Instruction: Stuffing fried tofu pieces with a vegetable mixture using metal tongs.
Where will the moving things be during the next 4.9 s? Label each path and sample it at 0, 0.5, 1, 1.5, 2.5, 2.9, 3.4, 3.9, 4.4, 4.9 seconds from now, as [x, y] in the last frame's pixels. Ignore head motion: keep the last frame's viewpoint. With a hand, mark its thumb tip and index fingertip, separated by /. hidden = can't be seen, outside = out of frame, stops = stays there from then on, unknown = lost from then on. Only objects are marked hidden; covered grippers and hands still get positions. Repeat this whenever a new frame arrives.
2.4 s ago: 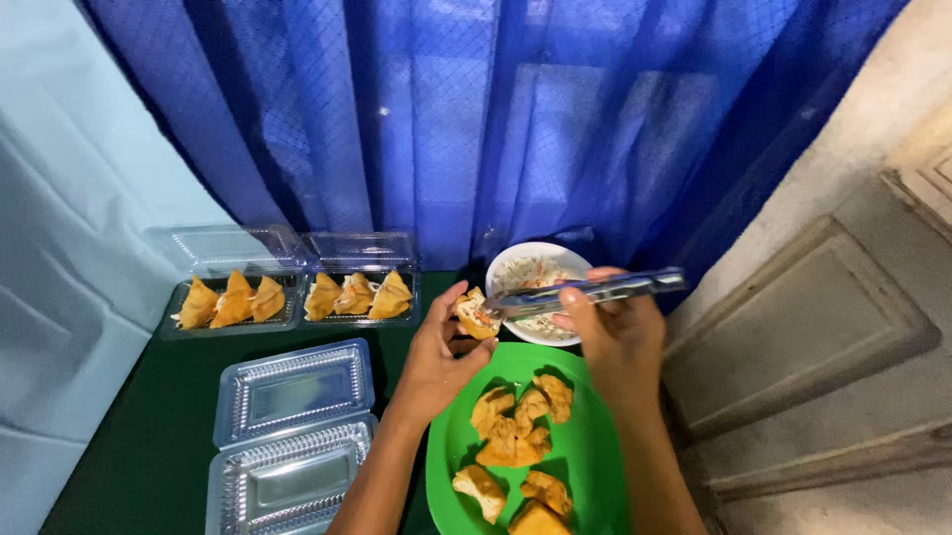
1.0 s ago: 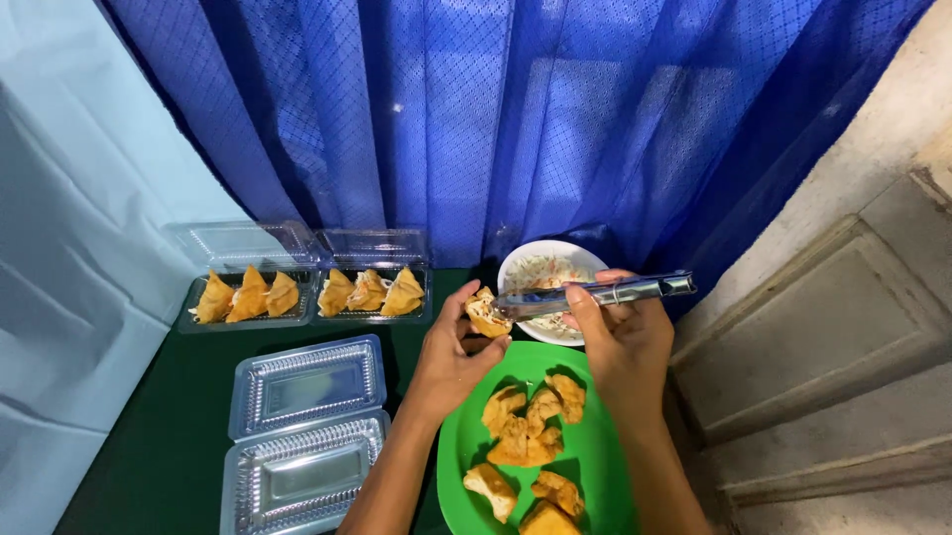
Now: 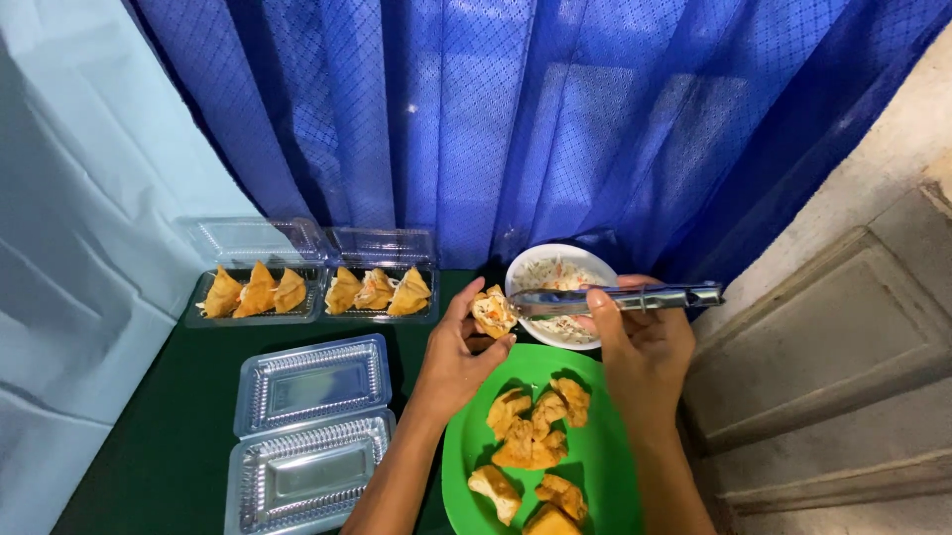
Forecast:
metal tongs: [616, 300] [603, 305] [607, 303] [651, 287] [661, 287] [628, 296] [606, 299] [658, 287] [660, 289] [610, 295]
left hand: [513, 345]/[481, 286] [513, 347]/[482, 282] [514, 346]/[483, 282] [520, 349]/[496, 299] stops
right hand: [595, 296]/[622, 283] [580, 303]/[606, 290] [585, 299]/[611, 289] [627, 282]/[657, 276] [663, 277]/[675, 275] [619, 291]/[635, 284] [594, 295]/[613, 286] [648, 277]/[668, 275] [644, 281]/[668, 280] [597, 291]/[621, 283]

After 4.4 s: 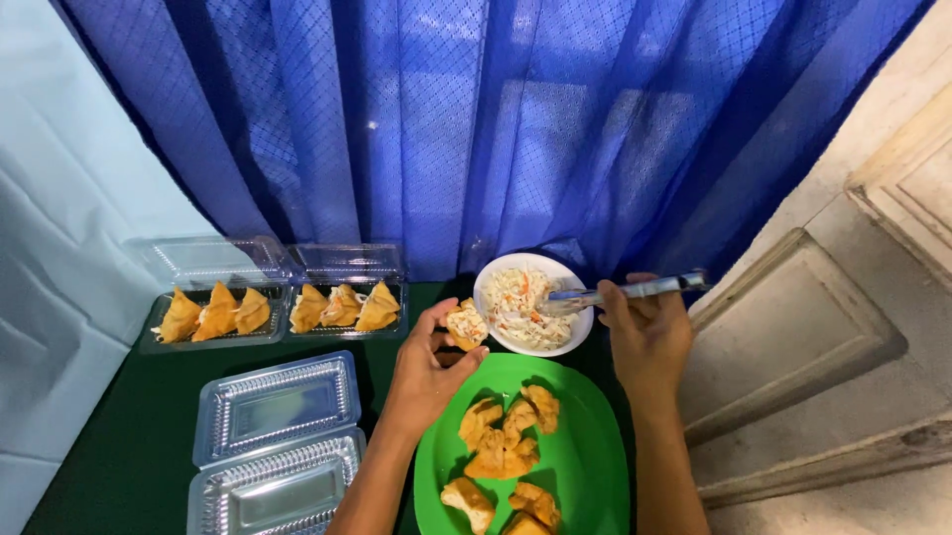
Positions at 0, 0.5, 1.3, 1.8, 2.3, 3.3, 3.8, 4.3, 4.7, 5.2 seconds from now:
metal tongs: [622, 293] [575, 301] [578, 304] [571, 305] [560, 312] [586, 305] [604, 295] [632, 290] [582, 303] [620, 291]
right hand: [606, 286]/[629, 284] [561, 297]/[585, 289] [565, 307]/[579, 291] [561, 307]/[574, 291] [534, 308]/[557, 300] [574, 303]/[598, 293] [580, 293]/[609, 286] [628, 280]/[643, 282] [576, 296]/[592, 289] [606, 286]/[628, 282]

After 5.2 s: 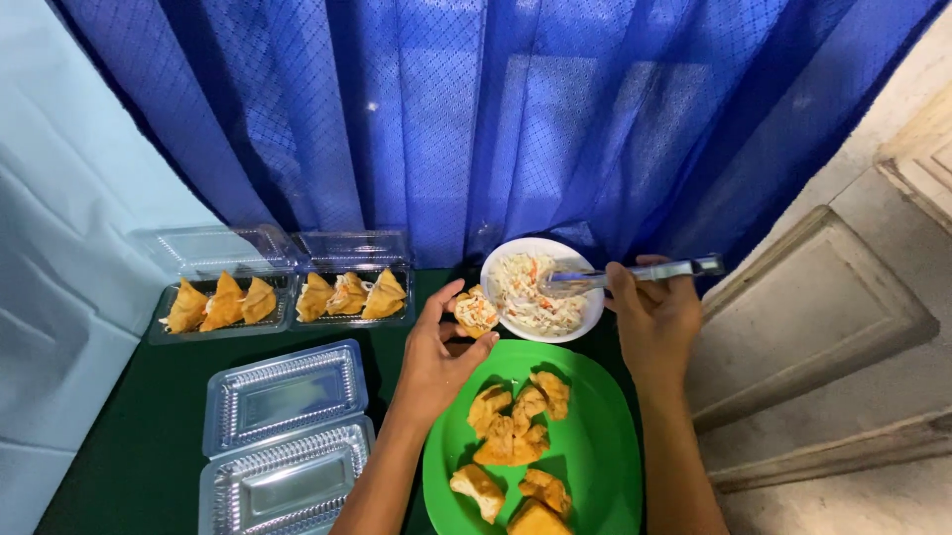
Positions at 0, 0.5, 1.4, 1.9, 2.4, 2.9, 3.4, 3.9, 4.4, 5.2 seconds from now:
metal tongs: [631, 275] [626, 278] [636, 274] [588, 288] [577, 290] [591, 289] [619, 279] [600, 280] [589, 300] [579, 306]
left hand: [501, 339]/[466, 286] [500, 340]/[466, 287] [499, 339]/[466, 286] [502, 338]/[465, 285] [499, 337]/[463, 283] [498, 338]/[463, 285] [489, 338]/[459, 280] [441, 326]/[455, 296] [455, 323]/[457, 284] [471, 322]/[472, 287]
right hand: [616, 269]/[639, 265] [615, 270]/[636, 267] [632, 261]/[647, 263] [574, 284]/[595, 276] [562, 288]/[584, 278] [582, 284]/[602, 276] [611, 273]/[633, 268] [586, 289]/[606, 272] [649, 290]/[651, 290] [563, 324]/[570, 299]

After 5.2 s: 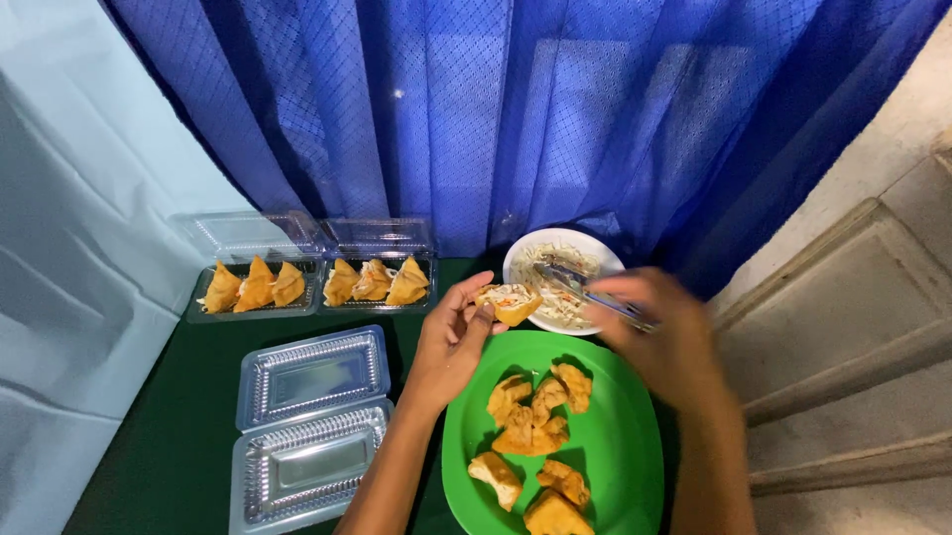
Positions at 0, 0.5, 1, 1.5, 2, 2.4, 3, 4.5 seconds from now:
metal tongs: [598, 296] [615, 301] [615, 301] [615, 301] [615, 301] [615, 301] [615, 301] [641, 264]
left hand: [489, 310]/[491, 275] [511, 340]/[505, 284] [502, 341]/[518, 320] [495, 336]/[511, 300] [495, 332]/[495, 281] [504, 319]/[501, 290] [501, 326]/[504, 292] [503, 329]/[485, 284]
right hand: [582, 315]/[589, 290] [527, 334]/[522, 311] [524, 332]/[519, 323] [521, 335]/[523, 300] [512, 333]/[513, 311] [515, 327]/[528, 304] [517, 335]/[520, 303] [630, 262]/[658, 248]

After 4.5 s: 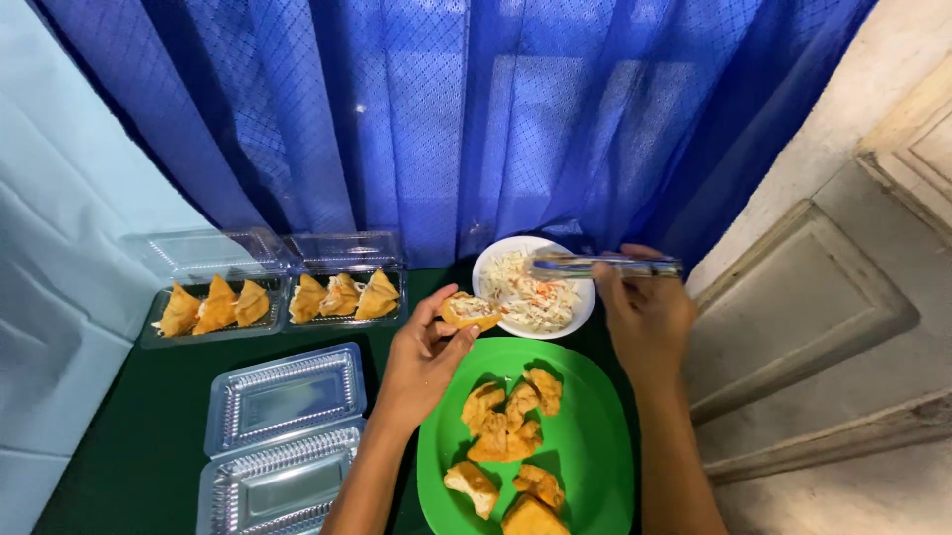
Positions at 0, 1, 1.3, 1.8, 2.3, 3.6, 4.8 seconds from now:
metal tongs: [605, 267] [594, 283] [593, 281] [588, 285] [567, 288] stops
right hand: [596, 266]/[621, 252] [620, 269]/[626, 261] [622, 273]/[627, 262] [619, 272]/[624, 260] [601, 271]/[600, 271] [594, 270]/[602, 286] [599, 268]/[599, 271]

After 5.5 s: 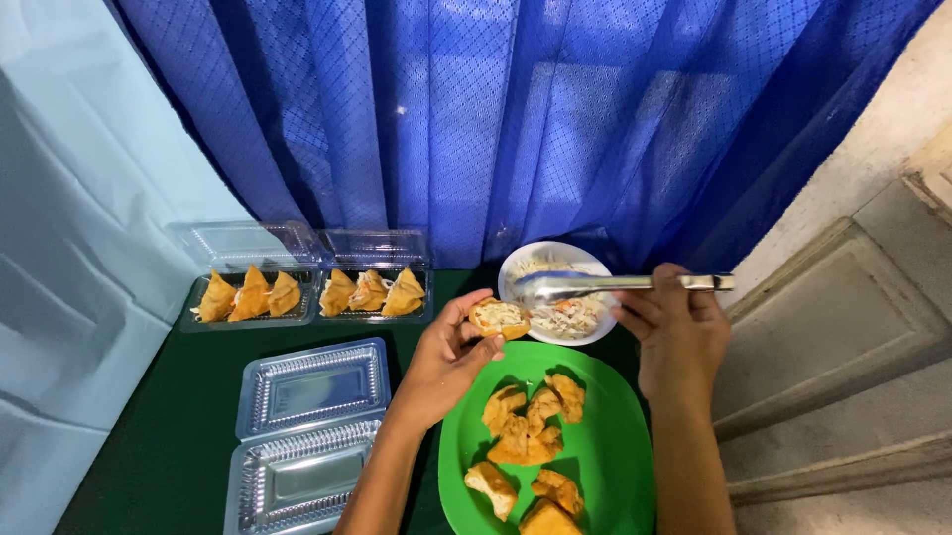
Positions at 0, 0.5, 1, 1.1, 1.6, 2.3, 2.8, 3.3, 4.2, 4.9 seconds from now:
metal tongs: [623, 284] [652, 283] [652, 286] [652, 286] [652, 286] [623, 286] [628, 288] [646, 286] [622, 290] [616, 289]
right hand: [668, 270]/[665, 274] [656, 273]/[683, 270] [652, 275]/[677, 271] [656, 276]/[679, 269] [660, 278]/[679, 274] [663, 278]/[672, 270] [633, 284]/[658, 274] [649, 277]/[669, 274] [657, 279]/[667, 270] [650, 275]/[654, 271]

